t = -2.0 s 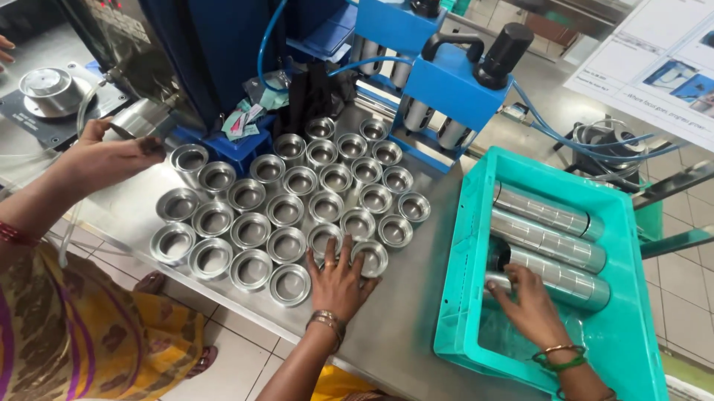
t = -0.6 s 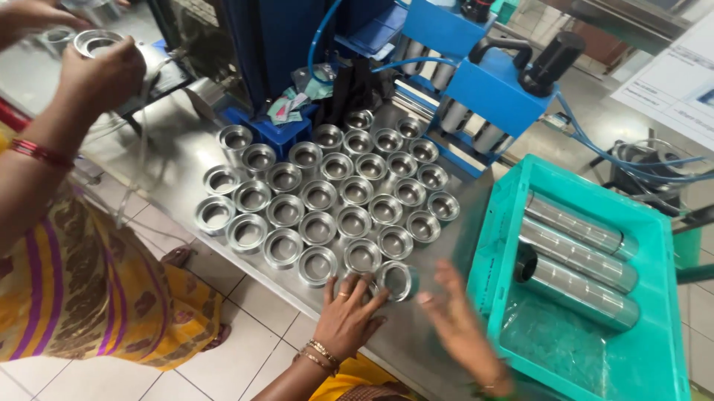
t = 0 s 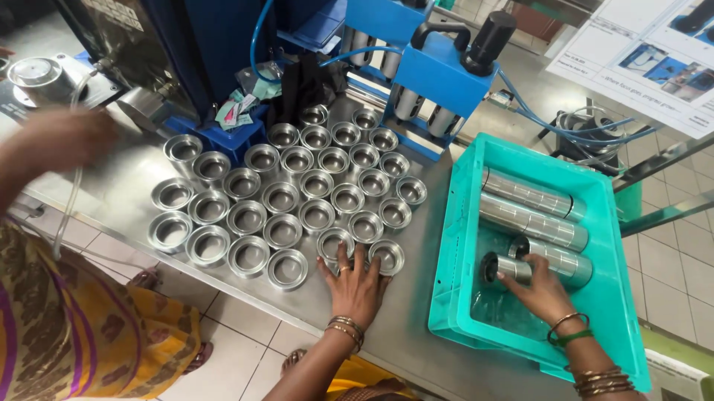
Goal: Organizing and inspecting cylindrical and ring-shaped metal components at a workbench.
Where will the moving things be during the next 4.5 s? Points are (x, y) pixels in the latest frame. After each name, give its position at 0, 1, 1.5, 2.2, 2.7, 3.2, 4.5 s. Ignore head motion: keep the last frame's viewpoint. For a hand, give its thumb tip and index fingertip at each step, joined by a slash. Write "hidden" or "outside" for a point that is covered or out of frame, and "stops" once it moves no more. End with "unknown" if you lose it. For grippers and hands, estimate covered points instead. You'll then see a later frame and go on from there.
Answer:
steel ring: (209, 208) (209, 208) (209, 208) (209, 208) (209, 208) (209, 208) (185, 195)
steel ring: (242, 184) (242, 184) (242, 184) (242, 184) (242, 184) (242, 184) (222, 176)
steel ring: (207, 245) (207, 245) (207, 245) (207, 245) (207, 245) (207, 245) (172, 233)
steel ring: (247, 217) (247, 217) (247, 217) (247, 217) (247, 217) (247, 217) (231, 210)
steel ring: (249, 256) (249, 256) (249, 256) (249, 256) (249, 256) (249, 256) (227, 250)
steel ring: (357, 274) (359, 283) (359, 283) (363, 278) (383, 302) (363, 276) (370, 266)
steel ring: (494, 268) (331, 313) (321, 290) (325, 280) stops
steel ring: (518, 271) (403, 311) (407, 292) (407, 292) (407, 292) (407, 292) (408, 283)
steel ring: hidden hidden hidden (520, 287) (506, 301) (368, 321) (359, 306)
steel ring: hidden hidden hidden (537, 286) (525, 311) (385, 322) (394, 300)
left hand: (387, 280)/(376, 257) (347, 343)/(337, 325) (346, 308)/(326, 280) (361, 305)/(374, 284) (373, 306)/(387, 280) (376, 330)/(373, 308) (281, 219)/(264, 184)
right hand: (500, 279)/(525, 258) (421, 303)/(421, 296) (503, 246)/(520, 226) (530, 290)/(539, 272) (546, 310)/(527, 279) (399, 323)/(395, 304) (357, 324)/(372, 276)

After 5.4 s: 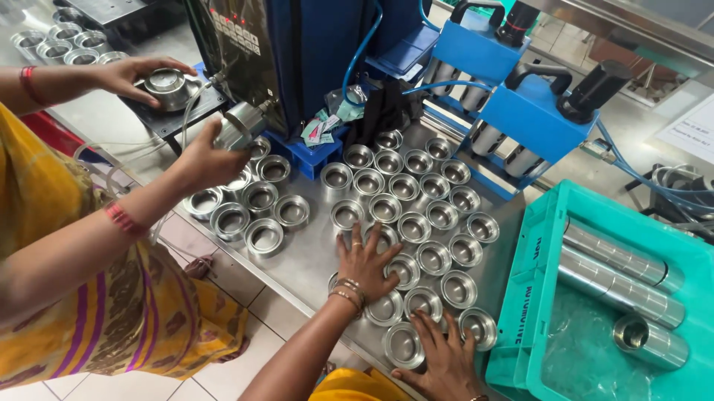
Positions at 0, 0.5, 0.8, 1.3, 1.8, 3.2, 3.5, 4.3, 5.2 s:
steel ring: (348, 216) (287, 212) (283, 209) (271, 211) (271, 211) hidden hidden hidden hidden
steel ring: (402, 271) (345, 259) (329, 241) hidden hidden hidden hidden hidden hidden
steel ring: (423, 305) (378, 280) (361, 261) hidden hidden hidden hidden hidden hidden
steel ring: (383, 306) (322, 290) (304, 274) stops
steel ring: (476, 329) (425, 297) (406, 270) hidden hidden hidden hidden hidden hidden
steel ring: (405, 345) (357, 315) (343, 296) (314, 283) (322, 257) hidden hidden hidden hidden
steel ring: (633, 333) (633, 333) (633, 333) (633, 333) (632, 329) (426, 303) (390, 295) (370, 282) (387, 266)
steel ring: (667, 350) (667, 350) (667, 350) (667, 350) (655, 328) (439, 309) (418, 295) (404, 298) (426, 280)
left hand: (397, 278)/(399, 243) (344, 261)/(351, 229) (327, 244)/(341, 215) (358, 296)/(349, 263) (373, 269)/(362, 240) (389, 315)/(390, 288) (374, 319)/(375, 288) (402, 323)/(397, 285) (544, 375)/(546, 332)
right hand: (392, 374)/(414, 312) (345, 342)/(369, 280) (329, 324)/(352, 263) (349, 303)/(337, 261) (622, 321)/(651, 309) (440, 301)/(427, 277) (415, 291)/(412, 277) (567, 277)/(565, 254) (641, 337)/(622, 307)

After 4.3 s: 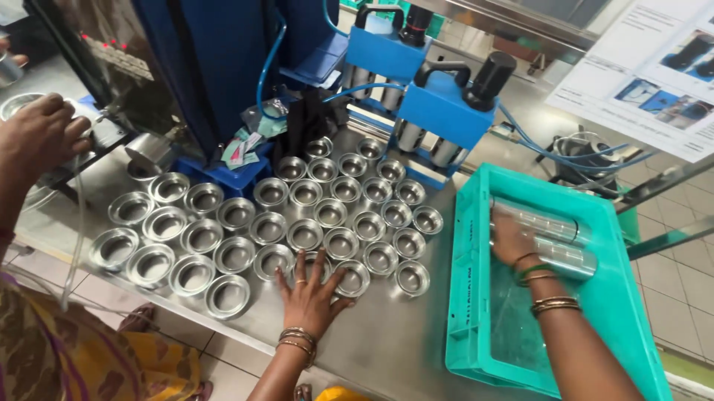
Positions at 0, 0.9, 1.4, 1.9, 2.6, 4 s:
steel ring: (312, 268) (320, 248) stops
steel ring: (350, 278) (357, 257) stops
steel ring: hidden (525, 268) (313, 300) (290, 302) (279, 277) (279, 277)
steel ring: hidden (543, 284) (383, 307) (349, 316) (318, 284) (318, 284)
steel ring: hidden hidden hidden hidden (504, 265) (348, 295)
steel ring: hidden hidden hidden hidden (524, 274) (389, 271)
left hand: (353, 303)/(345, 267) (476, 326)/(475, 288) (334, 329)/(324, 315) (365, 343)/(358, 305) (372, 294)/(362, 262) (379, 308)/(368, 278)
right hand: (497, 235)/(494, 215) (553, 278)/(539, 255) (399, 296)/(395, 287) (518, 245)/(521, 225) (523, 286)/(521, 254) (516, 270)/(539, 243)

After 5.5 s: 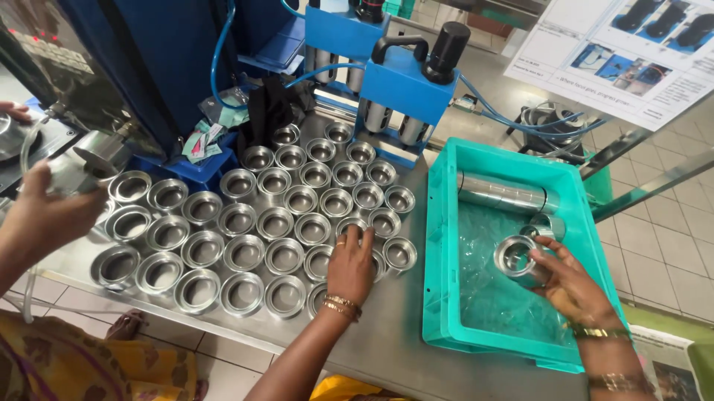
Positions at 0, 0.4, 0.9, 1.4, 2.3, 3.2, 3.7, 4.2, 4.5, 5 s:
teal plastic crate: (515, 254) (515, 254) (515, 254) (515, 254) (515, 254) (515, 254) (515, 254) (521, 233) (535, 220) (522, 230)
steel ring: (514, 255) (401, 299) (358, 337) (351, 316) (368, 286) (368, 286) (368, 286) hidden hidden hidden
steel ring: (531, 268) (421, 295) (378, 301) (380, 293) (393, 259) (393, 259) (393, 259) hidden hidden hidden
steel ring: hidden (535, 240) (535, 240) (526, 248) (475, 264) (355, 333) (372, 293) hidden hidden hidden
steel ring: (548, 228) (548, 228) (548, 228) (534, 230) (507, 276) (399, 343) (410, 304) hidden hidden hidden
left hand: (367, 262)/(373, 230) (406, 343)/(401, 323) (367, 375)/(367, 356) (374, 334)/(381, 313) (433, 288)/(440, 273) (367, 369)/(361, 353) (409, 329)/(399, 292) (461, 233)/(439, 199) (473, 224)/(450, 194) (446, 209)/(438, 192)
right hand: (531, 255)/(530, 239) (450, 280)/(429, 270) (392, 314)/(395, 288) (522, 245)/(543, 215) (503, 270)/(501, 241) (407, 344)/(422, 325) (483, 196)/(490, 183) (570, 245)/(566, 214) (526, 206)/(531, 183) (472, 195)/(491, 170)

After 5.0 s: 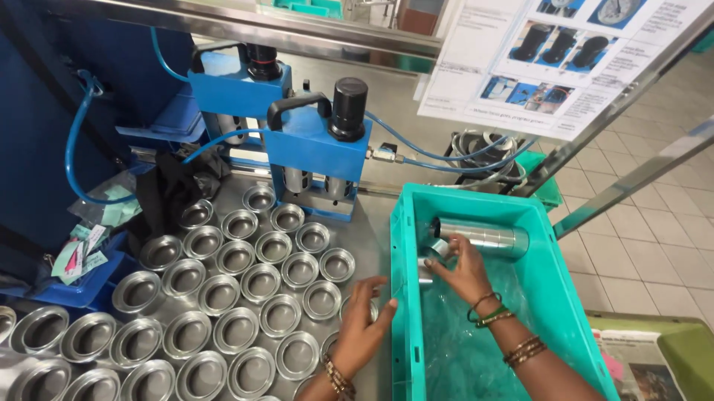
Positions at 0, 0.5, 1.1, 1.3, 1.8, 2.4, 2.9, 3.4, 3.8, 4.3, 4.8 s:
steel ring: (425, 271) (432, 265) (489, 316) (415, 251) (350, 227) (343, 226) (343, 254) stops
steel ring: (442, 247) (454, 273) (437, 268) (444, 273) (455, 260) (372, 261) (340, 331) stops
steel ring: hidden hidden hidden hidden (437, 227) (437, 227) (436, 222) (448, 275) (437, 316) outside (19, 399)
steel ring: hidden hidden hidden hidden hidden hidden hidden (465, 273) (453, 316) (369, 378) (393, 385)
left hand: (394, 305)/(384, 280) (445, 332)/(446, 309) (476, 335)/(468, 313) (412, 223)/(416, 235) (353, 220)/(347, 218) (343, 224)/(341, 210) (364, 271)/(363, 251) (404, 316)/(406, 300) (384, 392)/(383, 356) outside (90, 382)/(68, 384)
right hand: (430, 264)/(447, 233) (445, 270)/(447, 251) (448, 297)/(433, 278) (446, 277)/(440, 265) (452, 260)/(453, 253) (379, 238)/(375, 236) (430, 220)/(433, 201) (452, 271)/(462, 249) (470, 312)/(454, 284) outside/(361, 364) (406, 391)/(410, 368)

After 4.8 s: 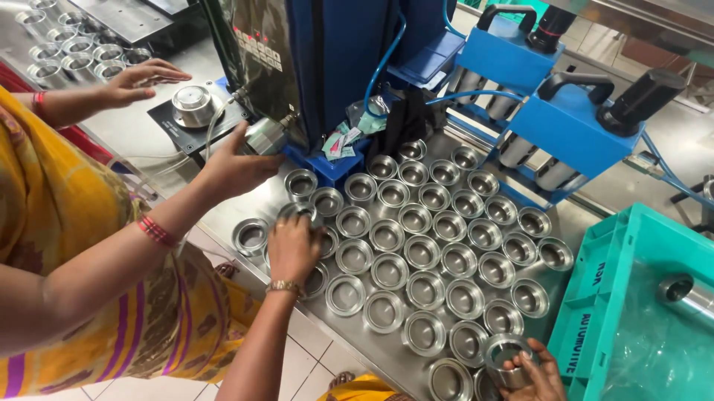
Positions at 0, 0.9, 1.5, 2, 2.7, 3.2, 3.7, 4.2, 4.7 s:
steel ring: (297, 218) (288, 209) (309, 203) (278, 181) (279, 187) (279, 187) hidden hidden hidden
steel ring: (508, 356) (505, 361) (489, 356) (481, 357) (404, 352) (398, 309) (439, 282) stops
steel ring: (675, 290) (675, 290) (675, 290) (675, 290) (675, 290) (675, 290) (675, 290) (635, 255) (649, 291)
left hand: (325, 230)/(310, 227) (305, 216)/(292, 205) (337, 250)/(330, 228) (300, 229)/(302, 203) (366, 307)/(378, 271) (349, 283)/(357, 251) (415, 308)/(423, 278) (421, 290)/(423, 261) (427, 286)/(429, 257)
right hand: (527, 360)/(535, 343) (528, 370)/(531, 354) (510, 366)/(514, 347) (501, 363)/(504, 342) (410, 349)/(411, 328) (404, 304)/(399, 287) (602, 272)/(597, 262) (619, 271)/(642, 248) (652, 290)/(658, 281)

